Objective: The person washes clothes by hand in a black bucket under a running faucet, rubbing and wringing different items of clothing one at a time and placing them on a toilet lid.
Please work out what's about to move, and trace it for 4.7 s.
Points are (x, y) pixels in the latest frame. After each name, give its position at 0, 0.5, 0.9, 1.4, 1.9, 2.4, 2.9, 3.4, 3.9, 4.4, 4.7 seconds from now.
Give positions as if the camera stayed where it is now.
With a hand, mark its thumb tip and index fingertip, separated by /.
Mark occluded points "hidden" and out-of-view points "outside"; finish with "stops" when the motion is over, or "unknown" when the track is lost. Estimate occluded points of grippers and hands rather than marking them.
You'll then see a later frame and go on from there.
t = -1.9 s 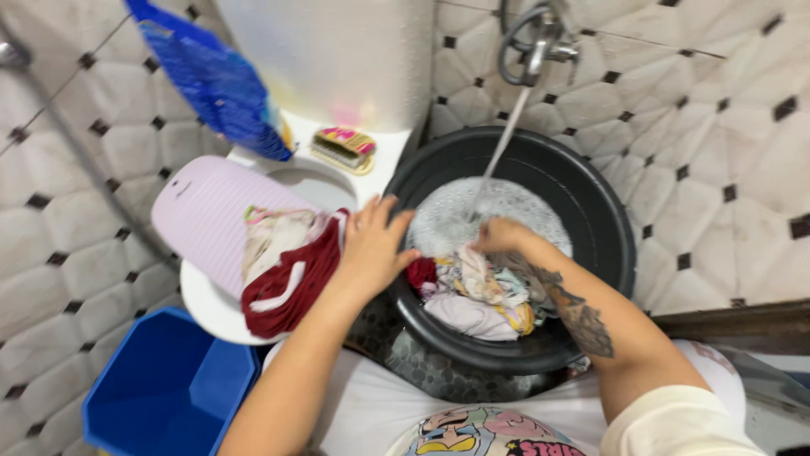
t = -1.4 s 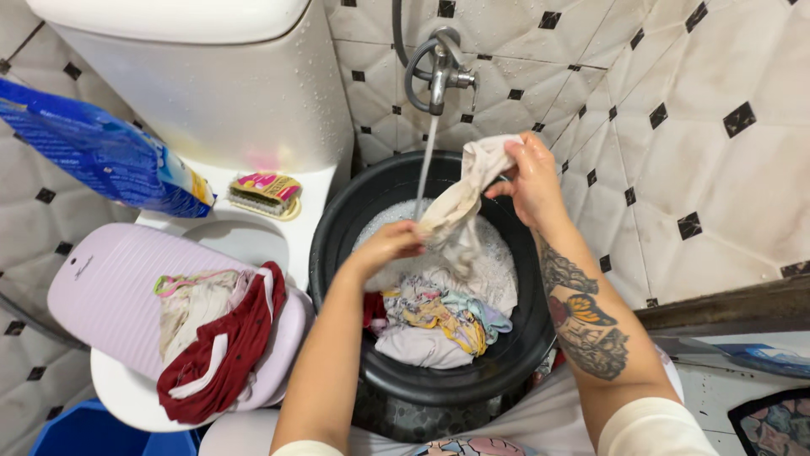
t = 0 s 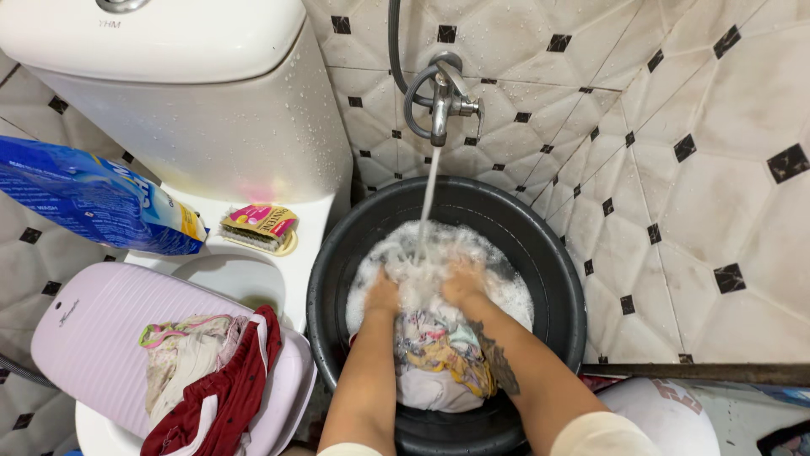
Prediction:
cream garment with straps: (421, 277) (403, 284) (420, 280) (441, 251) (431, 239) (402, 265) (194, 365) (175, 375) stops
white garment with black lettering: (504, 294) (504, 294) (504, 294) (504, 294) (504, 294) (504, 294) (504, 294) (440, 293) (472, 263) (427, 263) (428, 264)
left hand: (403, 283)/(391, 282) (401, 248)/(418, 256) (405, 288)/(394, 281) (431, 280)/(427, 264) (442, 222)/(431, 222) (404, 238)/(392, 242) (193, 391)/(171, 372) (402, 298)/(398, 277) (448, 274)/(445, 248) (415, 273)/(417, 268) (406, 280)/(405, 266)
right hand: (448, 276)/(444, 253) (407, 250)/(404, 255) (435, 266)/(447, 251) (457, 225)/(454, 219) (461, 214)/(444, 229) (418, 240)/(413, 243) (234, 344)/(223, 302) (464, 299)/(470, 278) (483, 240)/(487, 229) (424, 264)/(422, 253) (432, 280)/(435, 250)

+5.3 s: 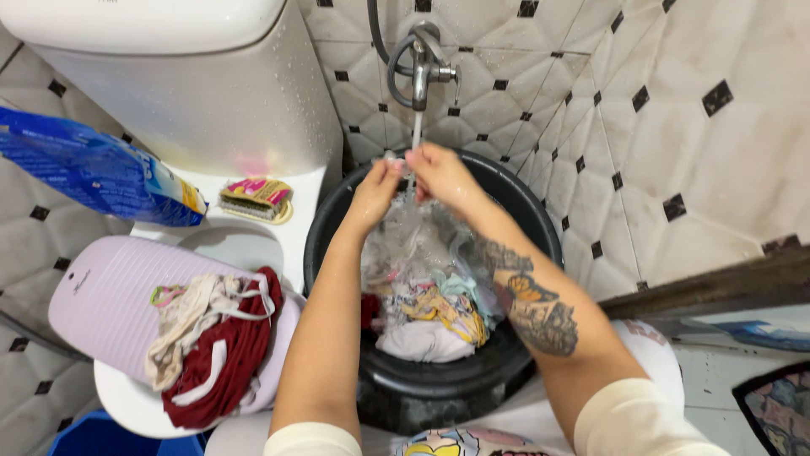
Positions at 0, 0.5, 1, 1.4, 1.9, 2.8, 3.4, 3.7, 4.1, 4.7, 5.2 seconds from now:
white garment with black lettering: (409, 222) (404, 252) (412, 224) (420, 234) (404, 246) (386, 229) (419, 232) (421, 241) (420, 244) (432, 212) (426, 225)
left hand: (394, 172)/(394, 182) (382, 221)/(385, 228) (362, 190)/(364, 192) (413, 256)/(409, 243) (407, 209)/(396, 215) (399, 199)/(411, 187) (363, 182)/(342, 170) (394, 214)/(393, 200) (407, 248)/(383, 268) (325, 184)/(330, 187) (408, 234)/(406, 233)
right hand: (410, 166)/(408, 174) (429, 235)/(427, 235) (467, 196)/(467, 193) (442, 242)/(430, 229) (416, 248)/(410, 234) (378, 219)/(369, 221) (479, 215)/(491, 201) (443, 206)/(442, 196) (416, 253)/(419, 244) (560, 162)/(556, 160) (476, 205)/(474, 197)

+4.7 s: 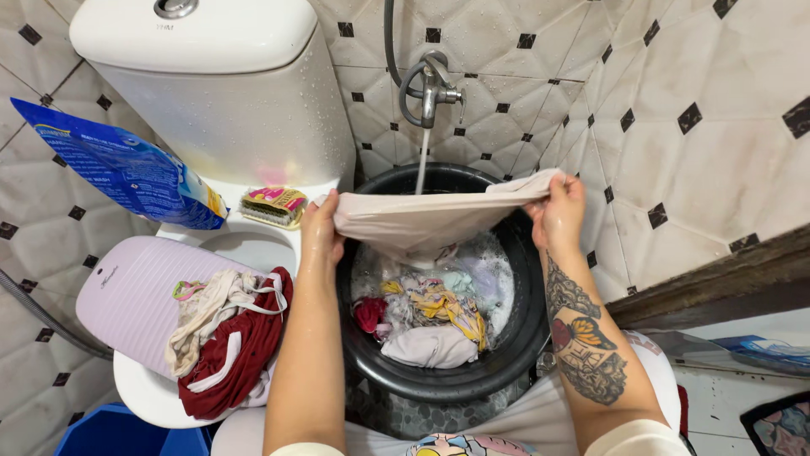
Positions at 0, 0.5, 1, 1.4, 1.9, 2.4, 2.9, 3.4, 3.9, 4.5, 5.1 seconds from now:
white garment with black lettering: (430, 220) (426, 235) (425, 252) (425, 221) (403, 257) (424, 254) (405, 224) (418, 237) (428, 255) (412, 237) (445, 227)
left hand: (331, 192)/(336, 194) (408, 242)/(407, 242) (415, 276)/(399, 264) (430, 155)/(434, 161) (358, 229)/(359, 225) (421, 269)/(407, 253) (408, 153)/(420, 168) (364, 236)/(346, 226) (411, 281)/(402, 264) (430, 202)/(416, 187) (435, 216)/(438, 179)
right hand: (555, 178)/(551, 176) (475, 219)/(474, 211) (438, 274)/(438, 254) (455, 230)/(446, 223) (406, 221)/(402, 215) (438, 270)/(432, 259) (416, 241)/(414, 228) (479, 196)/(477, 187) (441, 275)/(436, 268) (407, 211)/(402, 202) (472, 203)/(451, 211)

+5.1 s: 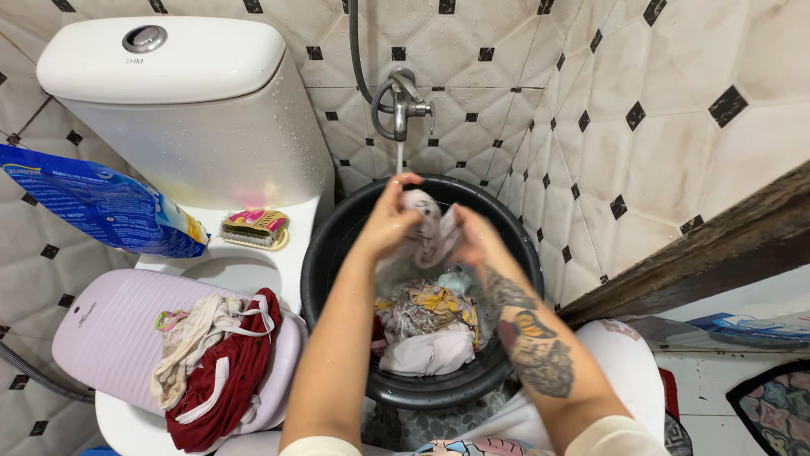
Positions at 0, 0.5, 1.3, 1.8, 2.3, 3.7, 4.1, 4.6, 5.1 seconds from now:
white garment with black lettering: (429, 229) (394, 232) (416, 287) (307, 223) (158, 319) stops
yellow patterned garment: (442, 303) (442, 303) (442, 303) (442, 303) hidden (462, 199) (438, 248) (418, 226) (397, 186)
left hand: (418, 219)/(418, 182) (350, 227)/(373, 221) (443, 284)/(435, 286) (265, 212)/(268, 206) (148, 358)/(145, 358) (363, 274)/(359, 249) (393, 280)/(398, 277) (419, 269)/(410, 247) (322, 144)/(313, 147)
right hand: (454, 204)/(435, 213) (418, 209)/(393, 206) (393, 335)/(394, 330) (343, 213)/(346, 193) (202, 287)/(187, 269) (549, 113)/(550, 117) (412, 259)/(411, 259) (417, 189)/(423, 179) (473, 154)/(474, 147)

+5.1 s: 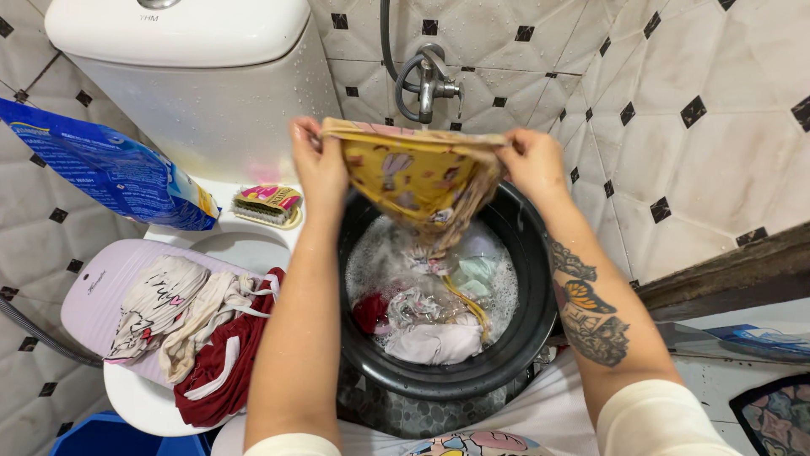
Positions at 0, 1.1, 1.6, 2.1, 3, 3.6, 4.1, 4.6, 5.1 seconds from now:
yellow patterned garment: (418, 180) (406, 175) (401, 152) (412, 243) (480, 159) (413, 219) (447, 246) (418, 290) (293, 207)
left hand: (338, 130)/(329, 133) (358, 104)/(376, 96) (291, 167)/(314, 155) (398, 244)/(392, 243) (434, 226)/(417, 180) (380, 211)/(392, 192) (428, 211)/(435, 209) (456, 259)/(446, 265) (252, 215)/(242, 199)
right hand: (497, 148)/(498, 141) (441, 231)/(455, 214) (532, 10)/outside (429, 238)/(429, 240) (556, 90)/(553, 84) (446, 195)/(428, 193) (480, 219)/(444, 222) (412, 324)/(413, 322) (342, 205)/(345, 165)

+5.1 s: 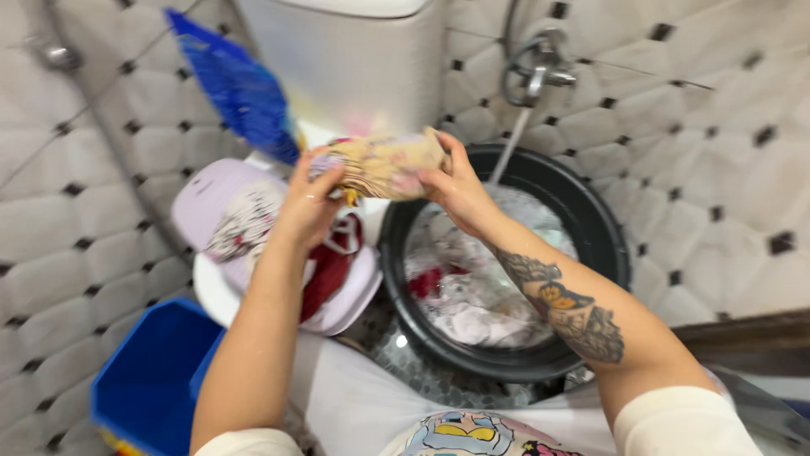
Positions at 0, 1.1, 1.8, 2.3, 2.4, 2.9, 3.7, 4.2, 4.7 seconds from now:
yellow patterned garment: (383, 167) (261, 242) stops
small white floral garment: hidden (478, 275) (491, 196) (459, 249) (466, 258) (461, 209) (508, 200) (450, 202) (286, 251)
left hand: (341, 170)/(333, 154) (458, 268)/(457, 261) (461, 219)/(461, 209) (438, 253)/(435, 246) (436, 255)/(434, 251) (440, 181)/(444, 183) (515, 204)/(521, 197) (453, 189)/(443, 186) (261, 267)/(238, 257)
right hand: (424, 177)/(433, 141) (499, 249)/(500, 251) (527, 175)/(530, 179) (482, 261)/(471, 248) (488, 263)/(476, 246) (478, 212)/(475, 204) (482, 237)/(484, 234) (439, 237)/(439, 203) (306, 219)/(305, 202)

